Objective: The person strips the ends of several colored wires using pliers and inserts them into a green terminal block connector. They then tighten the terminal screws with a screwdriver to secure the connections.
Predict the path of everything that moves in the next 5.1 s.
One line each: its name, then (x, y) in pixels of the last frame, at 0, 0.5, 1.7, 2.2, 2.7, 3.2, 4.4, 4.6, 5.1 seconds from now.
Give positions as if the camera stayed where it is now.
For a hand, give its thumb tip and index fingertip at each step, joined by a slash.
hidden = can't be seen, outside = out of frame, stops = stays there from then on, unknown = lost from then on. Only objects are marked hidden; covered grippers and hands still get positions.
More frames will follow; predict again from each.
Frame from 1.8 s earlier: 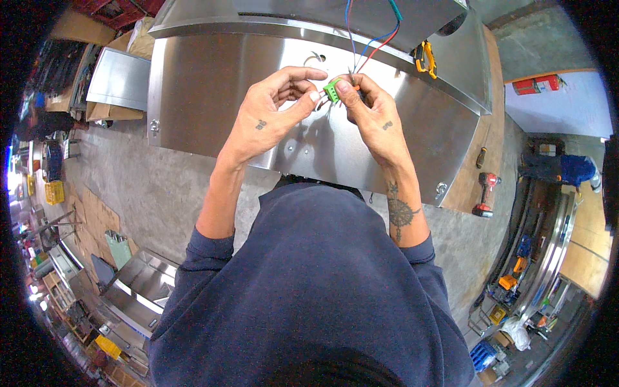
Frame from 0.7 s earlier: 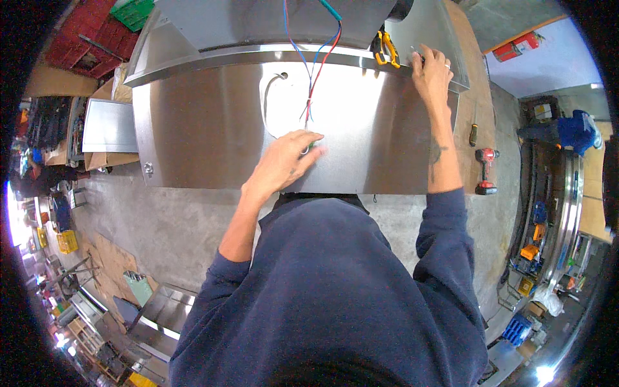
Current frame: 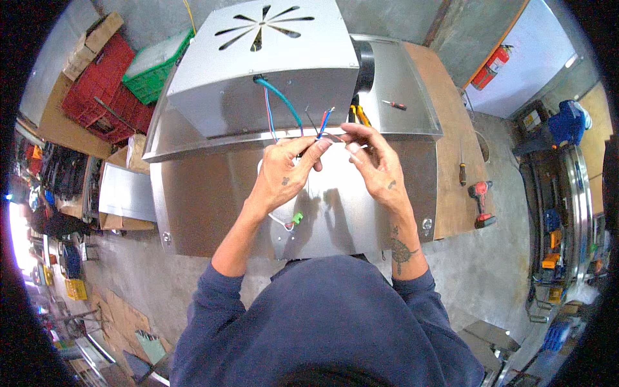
bundle of colored wires: (317, 136) (310, 142) (327, 156) (359, 153) (382, 171) (365, 155) (321, 144) (319, 117) (324, 123)
left hand: (324, 146)/(326, 146) (321, 146)/(318, 139) (327, 162)/(325, 151) (362, 156)/(355, 138) (376, 182)/(382, 150) (355, 157)/(360, 138) (329, 149)/(329, 130) (321, 127)/(325, 117) (320, 132)/(327, 126)
right hand: (351, 149)/(345, 129) (340, 152)/(340, 118) (331, 156)/(338, 149) (352, 157)/(368, 150) (354, 189)/(390, 165) (370, 157)/(385, 149) (343, 118)/(347, 113) (335, 111)/(338, 100) (337, 106)/(335, 105)

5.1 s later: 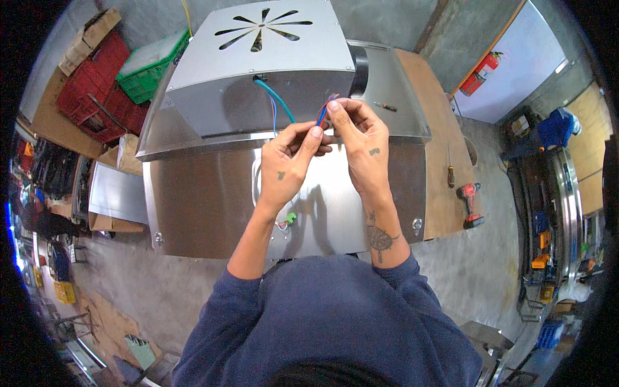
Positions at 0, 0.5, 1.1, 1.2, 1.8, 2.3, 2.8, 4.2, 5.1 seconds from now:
bundle of colored wires: (320, 122) (317, 135) (327, 134) (322, 137) (307, 146) (309, 151) (330, 159) (330, 165) (336, 170)
yellow and black pliers: (350, 114) (350, 114) (350, 114) (350, 114) (350, 114) (372, 118) (372, 154) (362, 158) (364, 159)
left hand: (316, 130)/(322, 125) (311, 126)/(319, 126) (345, 133)/(340, 126) (343, 134)/(339, 130) (325, 135)/(321, 135) (334, 140)/(327, 138) (347, 144)/(341, 139) (354, 150)/(349, 140) (355, 151)/(352, 142)
right hand: (333, 105)/(330, 105) (331, 112)/(332, 113) (353, 129)/(360, 123) (354, 131)/(359, 125) (359, 117)/(364, 114) (365, 132)/(373, 125) (370, 165)/(360, 166) (359, 174)/(358, 174) (360, 172)/(361, 174)

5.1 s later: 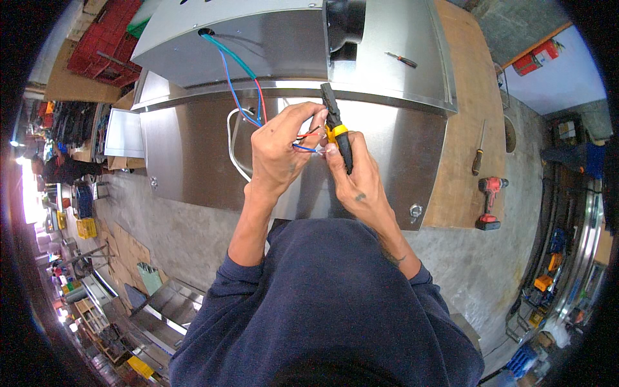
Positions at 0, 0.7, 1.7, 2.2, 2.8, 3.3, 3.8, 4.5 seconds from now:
bundle of colored wires: (292, 141) (292, 138) (273, 132) (271, 137) (266, 121) (265, 129) (270, 117) (301, 74)
yellow and black pliers: (336, 130) (335, 128) (320, 117) (336, 113) (319, 132) (327, 118) (372, 92) (378, 63)
left hand: (324, 118)/(320, 106) (321, 113)/(316, 105) (318, 123)/(281, 139) (249, 139)/(307, 103) (323, 147)/(289, 133) (317, 124)/(283, 146) (288, 92)/(279, 117) (272, 29)/(293, 20)
right hand: (329, 146)/(338, 146) (328, 144)/(338, 146) (315, 142)/(320, 132) (329, 132)/(328, 125) (315, 155)/(317, 143) (315, 141)/(312, 136) (367, 107)/(377, 110) (378, 77)/(381, 69)

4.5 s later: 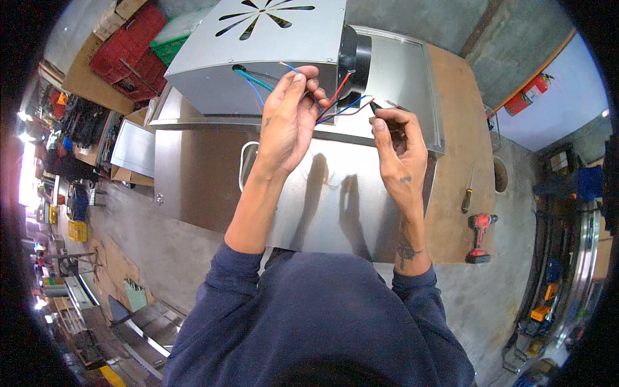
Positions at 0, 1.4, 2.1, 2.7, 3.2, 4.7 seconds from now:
bundle of colored wires: (317, 116) (296, 125) (279, 162) (276, 168) (272, 165) (285, 159)
yellow and black pliers: (378, 111) (390, 125) stops
left hand: (299, 76)/(315, 71) (281, 75)/(294, 65) (279, 148)/(282, 138) (290, 161)/(290, 156) (291, 161)/(290, 158) (303, 151)/(299, 144)
right hand: (378, 122)/(380, 116) (322, 110)/(318, 104) (295, 162)/(294, 152) (298, 167)/(297, 163) (308, 158)/(308, 140) (311, 151)/(313, 145)

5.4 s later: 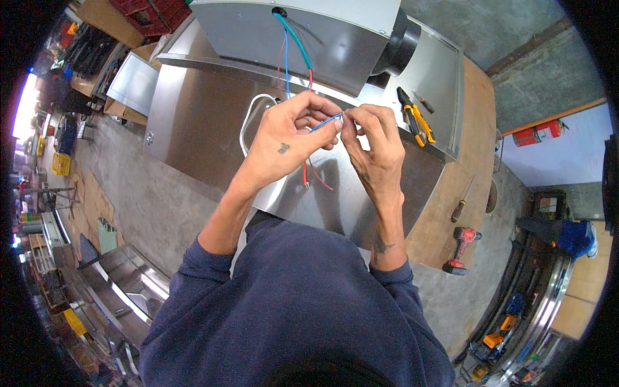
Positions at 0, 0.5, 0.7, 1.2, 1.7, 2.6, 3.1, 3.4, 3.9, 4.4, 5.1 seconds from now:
left hand: (340, 123)/(337, 113) (339, 122)/(336, 112) (338, 123)/(336, 115) (336, 119)/(331, 114) (332, 125)/(331, 126) (340, 141)/(336, 130) (334, 130)/(330, 128) (334, 135)/(330, 131) (328, 132)/(324, 127) stops
right hand: (346, 124)/(349, 113) (342, 129)/(348, 115) (344, 130)/(348, 116) (343, 122)/(345, 114) (346, 130)/(340, 116) (348, 130)/(346, 133) (348, 139)/(344, 125) (347, 137)/(343, 125) (345, 132)/(343, 118) (340, 135)/(341, 127) (341, 135)/(343, 121)

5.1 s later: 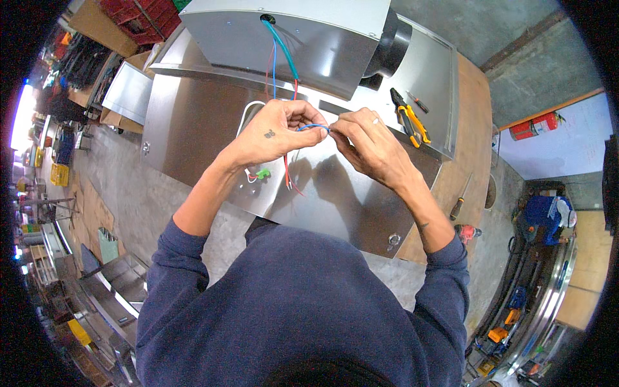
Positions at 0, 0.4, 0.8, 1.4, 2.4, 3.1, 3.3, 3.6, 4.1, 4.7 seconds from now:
green terminal block connector: (263, 174) (263, 174) (263, 174) hidden (274, 165) (310, 135) (305, 144) stops
bundle of colored wires: (297, 128) (295, 128) (297, 130) (297, 126) (264, 132) (269, 125) (267, 122) (262, 124) (262, 125) (268, 136)
left hand: (324, 134)/(321, 130) (321, 130)/(319, 122) (325, 134)/(322, 119) (313, 130)/(319, 115) (256, 103)/(264, 98) (285, 133)/(285, 124) (285, 140)/(285, 130) stops
right hand: (335, 140)/(336, 126) (341, 131)/(345, 132) (335, 136)/(336, 122) (331, 124)/(336, 119) (271, 173)/(276, 159) (300, 147)/(314, 123) (300, 157)/(307, 128) (300, 158)/(316, 123) (300, 159)/(307, 125) (301, 158)/(312, 122)

